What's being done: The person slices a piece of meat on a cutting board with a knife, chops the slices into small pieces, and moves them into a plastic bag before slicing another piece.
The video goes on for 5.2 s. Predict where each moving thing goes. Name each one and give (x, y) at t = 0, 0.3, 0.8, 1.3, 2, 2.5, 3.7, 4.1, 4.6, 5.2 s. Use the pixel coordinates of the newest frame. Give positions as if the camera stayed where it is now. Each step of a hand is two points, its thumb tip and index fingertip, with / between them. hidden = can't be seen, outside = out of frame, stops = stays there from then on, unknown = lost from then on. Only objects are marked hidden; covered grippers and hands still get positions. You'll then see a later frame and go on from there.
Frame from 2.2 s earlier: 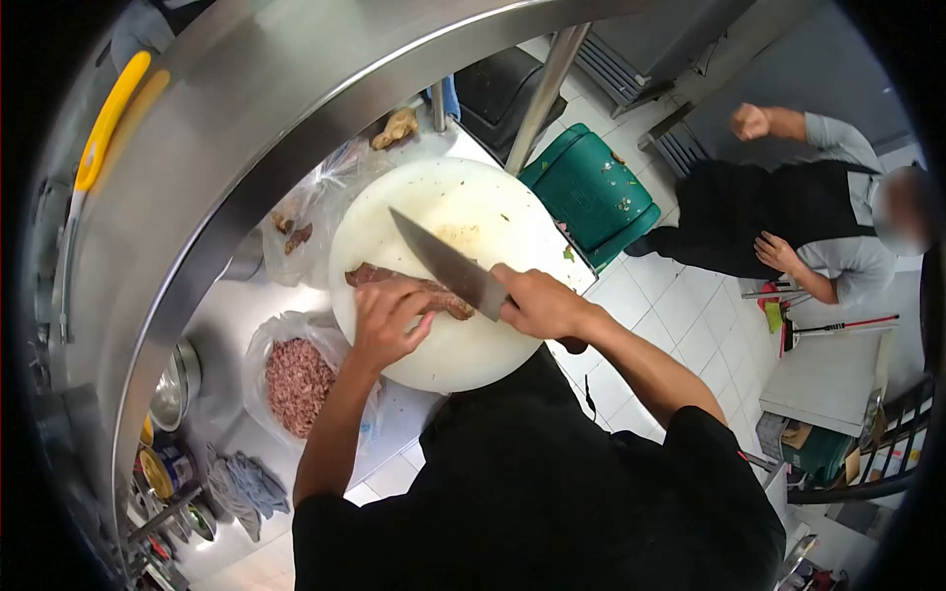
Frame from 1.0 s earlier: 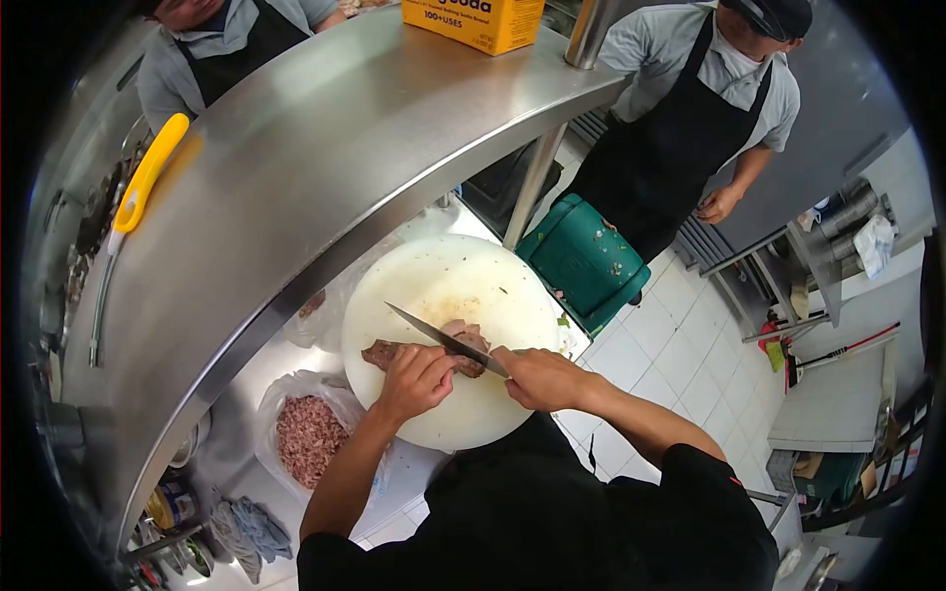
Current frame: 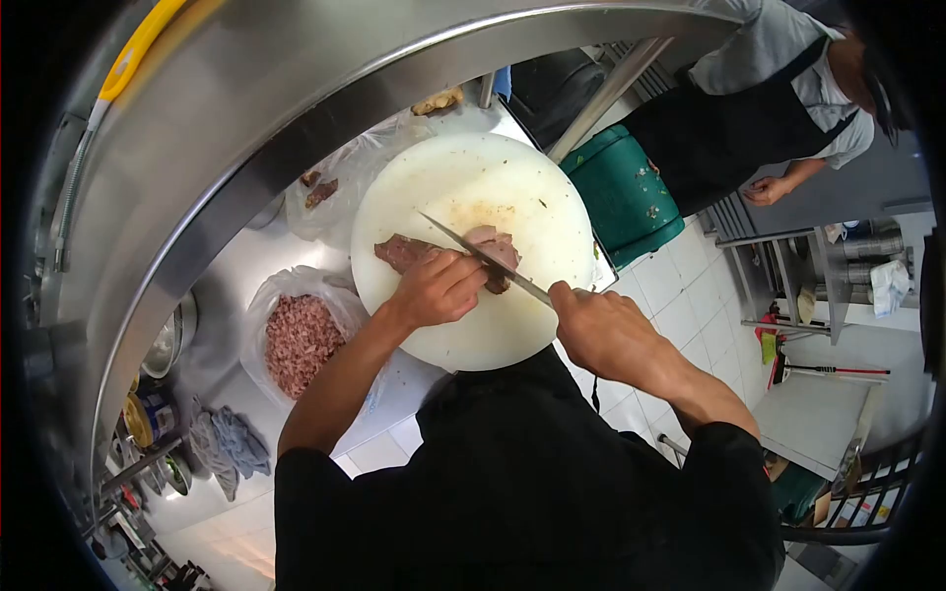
large kitchen knife: (500, 267) (508, 273) (482, 256) (499, 268) (501, 275) (495, 273) (463, 246) (467, 239) (483, 269) (489, 266)
right hand: (576, 324)/(575, 311) (588, 332)/(586, 318) (548, 304)/(541, 283) (546, 310)/(550, 293) (570, 325)/(571, 312) (539, 311)/(540, 297) (508, 280)/(504, 260) (507, 275)/(510, 254) (547, 329)/(548, 309) (539, 302)/(539, 291)

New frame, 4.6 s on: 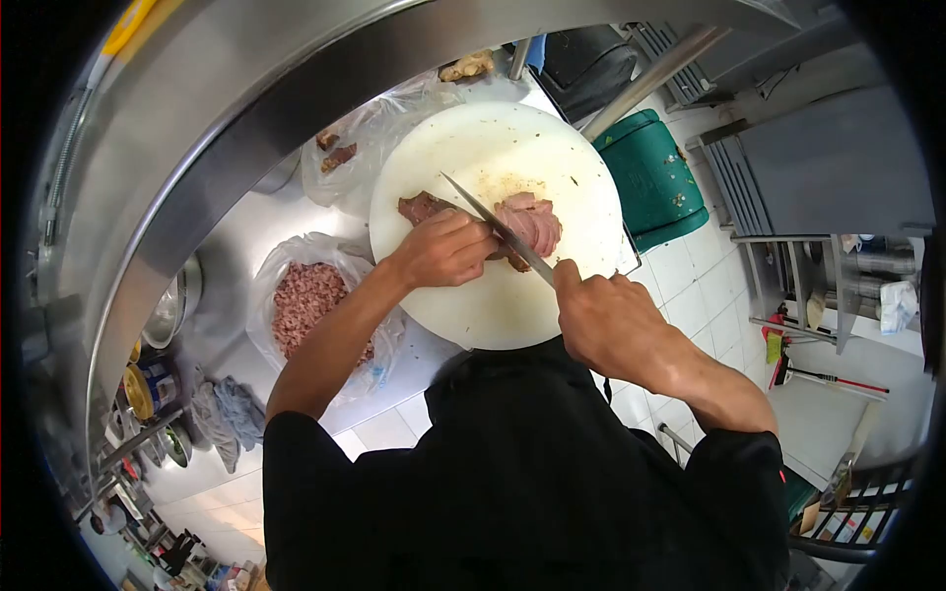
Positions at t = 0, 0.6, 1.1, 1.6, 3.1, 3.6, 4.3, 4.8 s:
large kitchen knife: (516, 244) (520, 241) (501, 218) (612, 214) (518, 235) (612, 219) (638, 266) (638, 270)
long piece of cooked meat: (440, 220) (442, 218) (444, 218) (462, 232) (446, 220) (467, 238) (450, 223) (444, 222)
left hand: (477, 254)/(494, 243) (480, 254)/(492, 243) (477, 250)/(494, 242) (465, 248)/(462, 212) (477, 246)/(492, 235) (489, 214)/(497, 182) (537, 267)/(551, 207) (451, 247)/(442, 200)
right hand: (580, 312)/(581, 291) (571, 282)/(571, 271) (538, 260)/(544, 234) (640, 253)/(643, 245) (555, 263)/(549, 241) (636, 260)/(644, 254) (649, 303)/(656, 304) (652, 306)/(658, 307)

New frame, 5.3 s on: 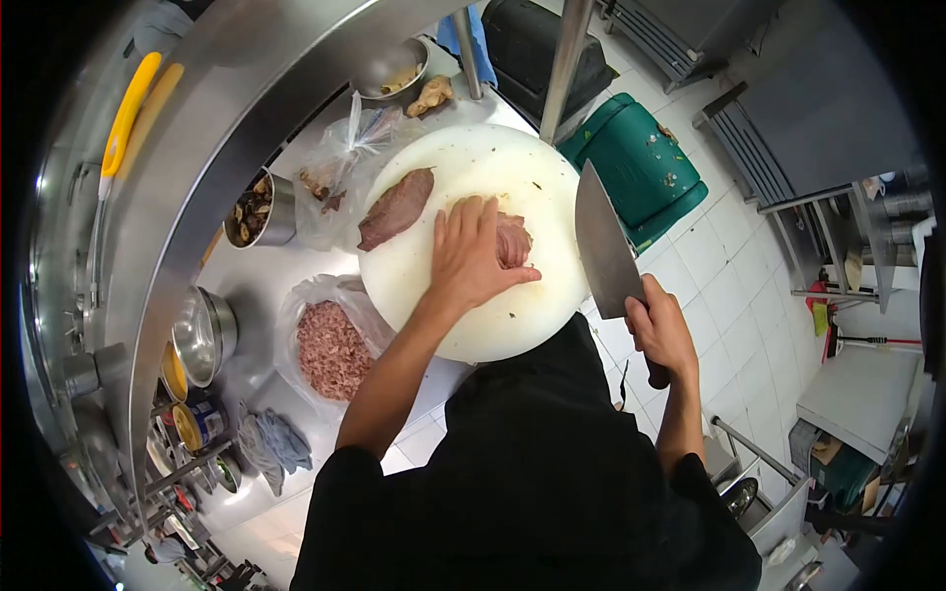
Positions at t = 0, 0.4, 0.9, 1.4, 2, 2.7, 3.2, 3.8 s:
pile of thin meat slices: (498, 239) (495, 241) (493, 238) (493, 237) (487, 237) (483, 245) (469, 280) (465, 280)
left hand: (526, 262)/(489, 198) (512, 261)/(497, 218) (516, 262)/(528, 238) (514, 251)/(511, 219) (518, 246)/(503, 215) (521, 240)/(516, 229) (506, 270)/(504, 252) (501, 266)/(495, 238)
right hand: (629, 304)/(637, 304) (629, 306)/(637, 305) (632, 303)/(640, 303) (632, 301)/(639, 302) (632, 302)/(639, 304) (633, 296)/(642, 302) (631, 297)/(637, 295) (631, 279)/(638, 287)

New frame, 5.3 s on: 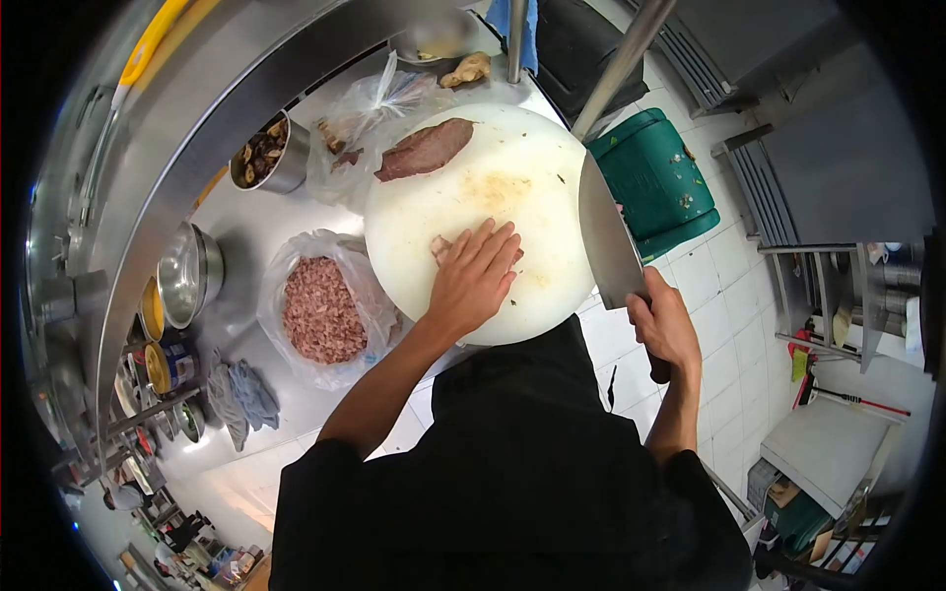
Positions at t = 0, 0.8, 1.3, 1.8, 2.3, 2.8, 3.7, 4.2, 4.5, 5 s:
large kitchen knife: (613, 256) (614, 246) (614, 243) (614, 245) (613, 244) (612, 243) (498, 227) (514, 227) (496, 225) (552, 205)
left hand: (511, 275)/(513, 232) (520, 272)/(528, 241) (512, 257)/(512, 241) (510, 246)/(508, 240) (521, 262)/(516, 235) (520, 275)/(519, 223) (477, 288)/(482, 275) (477, 287)/(480, 277) (476, 285)/(478, 276) (468, 276)/(472, 259)
right hand: (632, 296)/(639, 292) (631, 286)/(637, 285) (633, 282)/(635, 279) (631, 284)/(637, 282) (630, 281)/(637, 280) (630, 281)/(637, 277) (537, 271)/(541, 260) (548, 259)/(555, 254) (527, 264)/(538, 254) (581, 248)/(589, 242)

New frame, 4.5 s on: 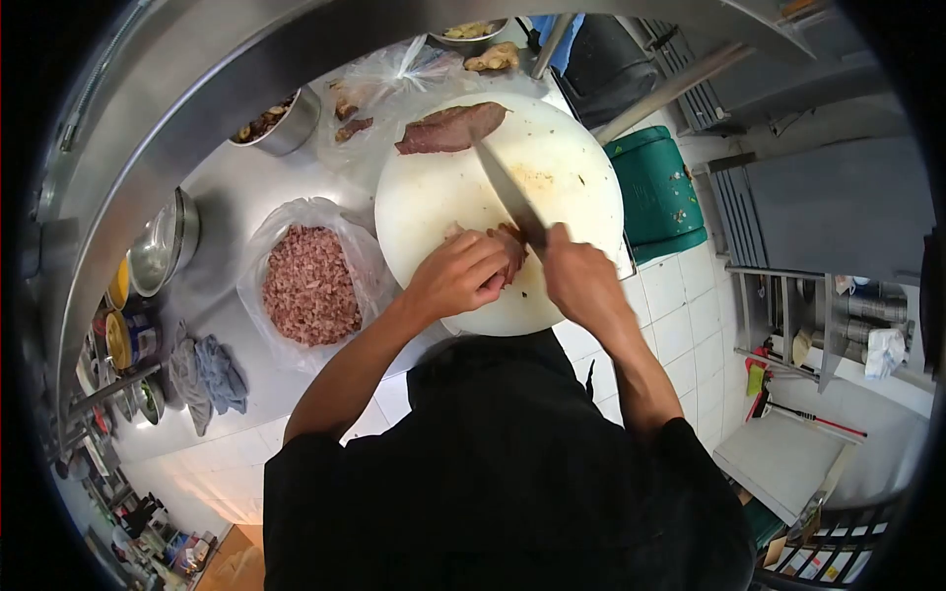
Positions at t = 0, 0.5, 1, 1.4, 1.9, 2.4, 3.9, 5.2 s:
large kitchen knife: (525, 216) (592, 206) (539, 213) (537, 210) (553, 204) (530, 219) (538, 219) (512, 220)
left hand: (494, 274)/(501, 265) (490, 263)/(500, 247) (477, 291)/(496, 268) (478, 289)/(498, 264) (483, 286)/(498, 264) (487, 284)/(499, 261) (483, 281)/(494, 261) (473, 275)/(486, 260)
right hand: (552, 258)/(563, 250) (615, 249)/(622, 245) (570, 250)/(579, 242) (569, 246)/(579, 239) (586, 252)/(593, 241) (564, 254)/(572, 243) (563, 243)/(568, 227) (552, 268)/(558, 254)

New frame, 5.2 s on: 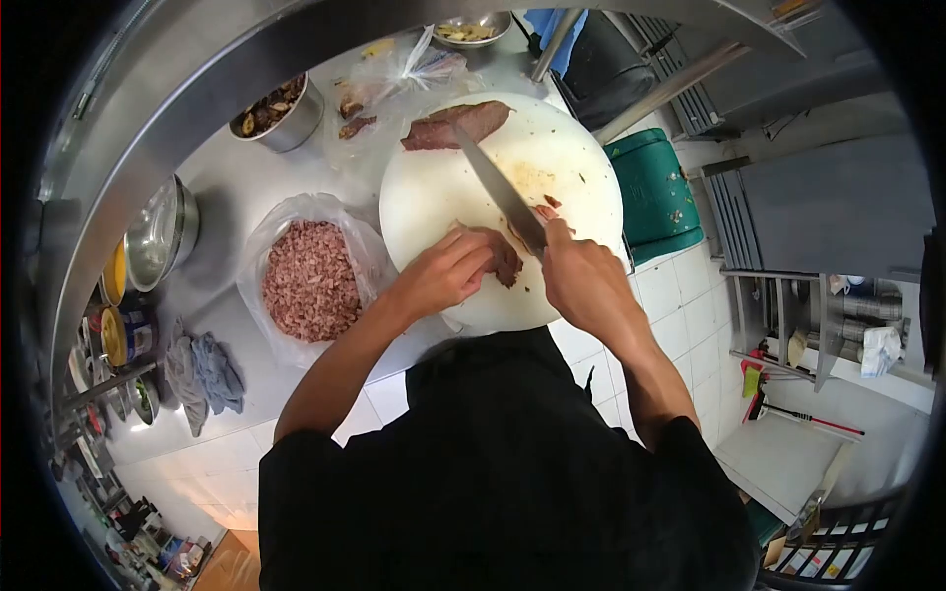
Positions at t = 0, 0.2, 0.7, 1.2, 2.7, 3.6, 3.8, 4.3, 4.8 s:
large kitchen knife: (517, 213) (499, 226) (501, 227) (526, 225) (511, 223) (515, 221) (480, 229) (487, 231) (493, 229)
left hand: (477, 269)/(490, 253) (477, 273)/(490, 257) (476, 277)/(484, 264) (457, 272)/(477, 254) (454, 264)/(462, 252) (448, 265)/(458, 253) stops
right hand: (556, 259)/(562, 246) (530, 269)/(539, 260) (528, 256)/(536, 243) (558, 276)/(569, 268) (541, 261)/(552, 253) (544, 262)/(553, 246) (510, 269)/(520, 260) (515, 276)/(523, 262) (523, 265)/(532, 251)

